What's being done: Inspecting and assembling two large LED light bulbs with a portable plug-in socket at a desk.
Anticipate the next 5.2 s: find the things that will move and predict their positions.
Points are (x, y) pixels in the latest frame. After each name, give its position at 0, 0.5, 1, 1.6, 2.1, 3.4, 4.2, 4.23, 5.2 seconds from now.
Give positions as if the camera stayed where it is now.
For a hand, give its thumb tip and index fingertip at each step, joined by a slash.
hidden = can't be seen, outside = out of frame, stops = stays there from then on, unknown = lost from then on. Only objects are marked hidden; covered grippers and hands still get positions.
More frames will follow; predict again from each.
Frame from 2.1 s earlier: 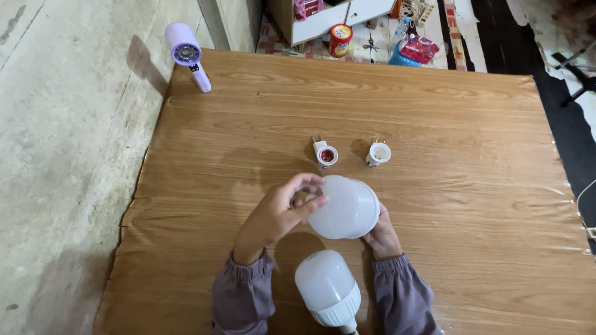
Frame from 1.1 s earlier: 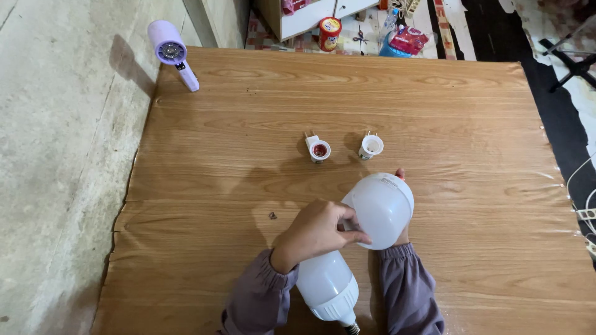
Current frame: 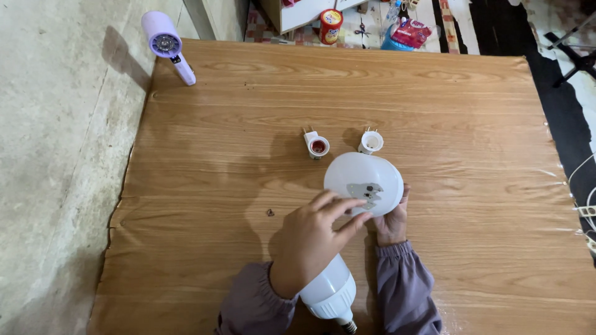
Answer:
broken white LED bulb with red base: (364, 184) (345, 181) (352, 186) (356, 182) (388, 170) (265, 148) (257, 136) (257, 133) (268, 140)
left hand: (369, 219)/(361, 206) (350, 204)/(344, 196) (341, 204)/(339, 203) (353, 206)/(344, 195) (357, 197)/(352, 165) (256, 175)/(277, 136) (248, 163)/(267, 127) (250, 164)/(268, 127) (259, 169)/(277, 135)
right hand: (393, 198)/(405, 184) (364, 205)/(356, 192) (342, 216)/(338, 204) (340, 205)/(341, 192) (360, 203)/(356, 190) (357, 155)/(386, 139) outside/(567, 279) outside/(574, 284) outside/(562, 239)

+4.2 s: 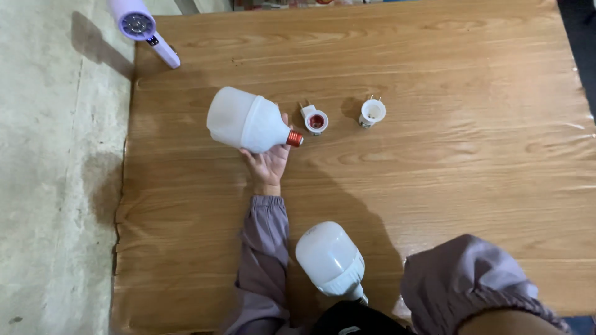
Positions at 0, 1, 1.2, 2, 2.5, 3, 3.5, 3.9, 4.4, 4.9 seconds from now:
broken white LED bulb with red base: (249, 121) (261, 127) (257, 126) (269, 123) (257, 123) (270, 133) (287, 146) (282, 129) (287, 130) (299, 129)
white plug-in socket with white interior: (372, 112) (372, 112) (372, 112) (372, 112) (354, 116) (331, 123) (328, 131) (333, 141) (334, 139) (337, 148)
left hand: (243, 155)/(260, 113) (254, 158)/(270, 120) (249, 157)/(269, 120) (252, 149)/(283, 116) (246, 150)/(271, 110) (269, 164)/(282, 128) (298, 182)/(289, 143) (292, 164)/(304, 112) (294, 163)/(303, 138) (303, 162)/(307, 133)
right hand: outside/(590, 288) outside/(575, 240) (585, 236)/(512, 179) (355, 138)/(380, 120) (354, 138)/(370, 123) (338, 154)/(348, 133) (337, 164)/(347, 137) (347, 162)/(347, 150) (359, 144)/(348, 147) (343, 165)/(349, 147)

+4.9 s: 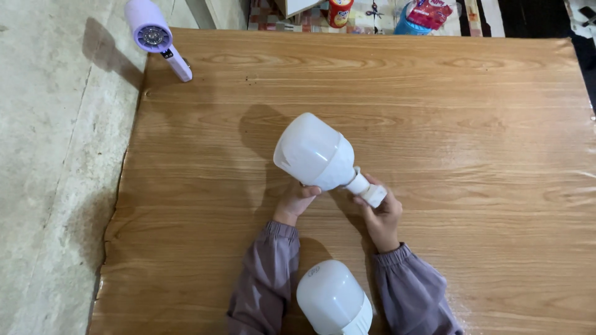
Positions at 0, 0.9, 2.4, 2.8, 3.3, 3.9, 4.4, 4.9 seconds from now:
broken white LED bulb with red base: (315, 154) (302, 149) (305, 150) (306, 152) (305, 153) (303, 149) (310, 154) (316, 152)
left hand: (317, 190)/(321, 158) (297, 183)/(315, 154) (303, 185)/(318, 161) (302, 187)/(320, 160) (303, 192)/(323, 159) (303, 185)/(321, 155) (309, 194)/(323, 161) (320, 192)/(323, 159)
right hand: (359, 196)/(368, 178) (353, 199)/(368, 183) (378, 196)/(352, 201) (348, 206)/(379, 186) (355, 200)/(356, 194) (356, 203)/(362, 181) (377, 191)/(361, 186) (351, 199)/(380, 164)

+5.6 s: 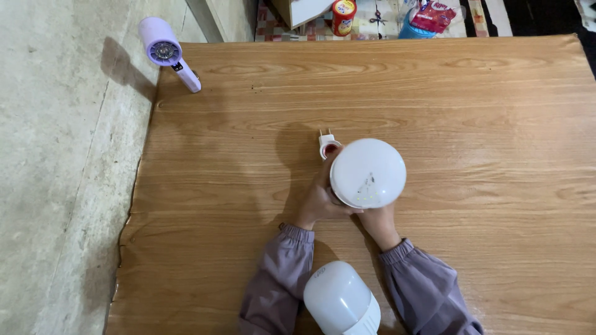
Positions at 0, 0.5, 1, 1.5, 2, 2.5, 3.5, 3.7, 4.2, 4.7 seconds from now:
broken white LED bulb with red base: (368, 173) (367, 170) (380, 163) (378, 159) (375, 157) (371, 157) (380, 152) (397, 138) (415, 114) (413, 115)
white plug-in socket with white interior: hidden hidden hidden hidden hidden hidden hidden (367, 170) (385, 148) (383, 149)
left hand: (362, 212)/(338, 146) (358, 207)/(331, 148) (342, 183)/(345, 149) (343, 181)/(341, 150) (344, 184)/(340, 149) (332, 171)/(336, 142) (324, 169)/(326, 137) (321, 161)/(329, 144) (316, 157)/(312, 137) (340, 166)/(330, 137)
right hand: (351, 193)/(361, 175) (352, 193)/(358, 178) (350, 193)/(356, 177) (350, 192)/(357, 176) (348, 192)/(357, 175) (348, 194)/(357, 175) (354, 188)/(363, 173) (367, 176)/(378, 166) (381, 153)/(394, 146) (379, 155)/(393, 144)

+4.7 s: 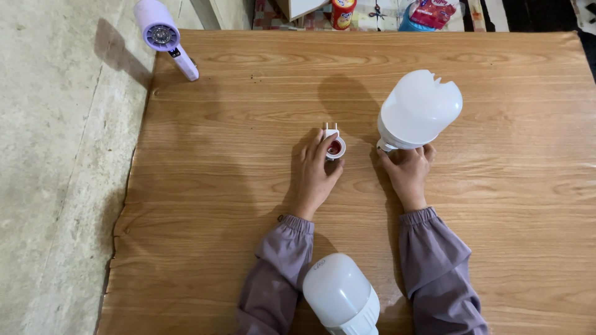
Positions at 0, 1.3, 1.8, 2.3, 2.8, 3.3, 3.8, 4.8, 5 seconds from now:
ribbed white LED bulb with silver base: (341, 296) (341, 296) (339, 314) (412, 264) (418, 215) (410, 218) (366, 228) (335, 247) (336, 248)
white plug-in socket with red interior: (333, 146) (332, 151) (323, 151) (328, 208) (349, 244) (329, 228) (295, 207) (292, 193) (292, 192)
left hand: (343, 162)/(333, 132) (340, 163)/(318, 134) (339, 159)/(319, 135) (337, 216)/(319, 190) (355, 254)/(345, 231) (344, 240)/(335, 223) (304, 217)/(311, 200) (288, 205)/(284, 167) (292, 205)/(289, 167)
right hand: (382, 152)/(395, 141) (383, 213)/(396, 192) (350, 320)/(321, 263) (460, 254)/(406, 221) (466, 224)/(438, 196) (440, 244)/(452, 223) (354, 268)/(413, 221) (323, 291)/(309, 296) (324, 293)/(310, 297)

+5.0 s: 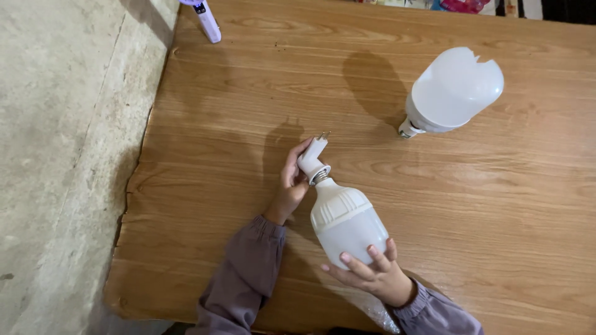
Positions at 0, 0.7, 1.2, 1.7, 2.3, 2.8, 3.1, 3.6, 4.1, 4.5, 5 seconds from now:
ribbed white LED bulb with silver base: (348, 225) (349, 216) (350, 217) (351, 216) (354, 216) (357, 212) (351, 210) (353, 210) (350, 214) (347, 213) (349, 208)
right hand: (334, 266)/(322, 266) (342, 260)/(385, 223) (342, 258)/(397, 207) (351, 250)/(403, 214) (347, 263)/(402, 214) (354, 253)/(404, 211) (358, 244)/(400, 204) (350, 252)/(392, 208) (351, 262)/(365, 223) (356, 256)/(371, 240) (360, 249)/(381, 222)

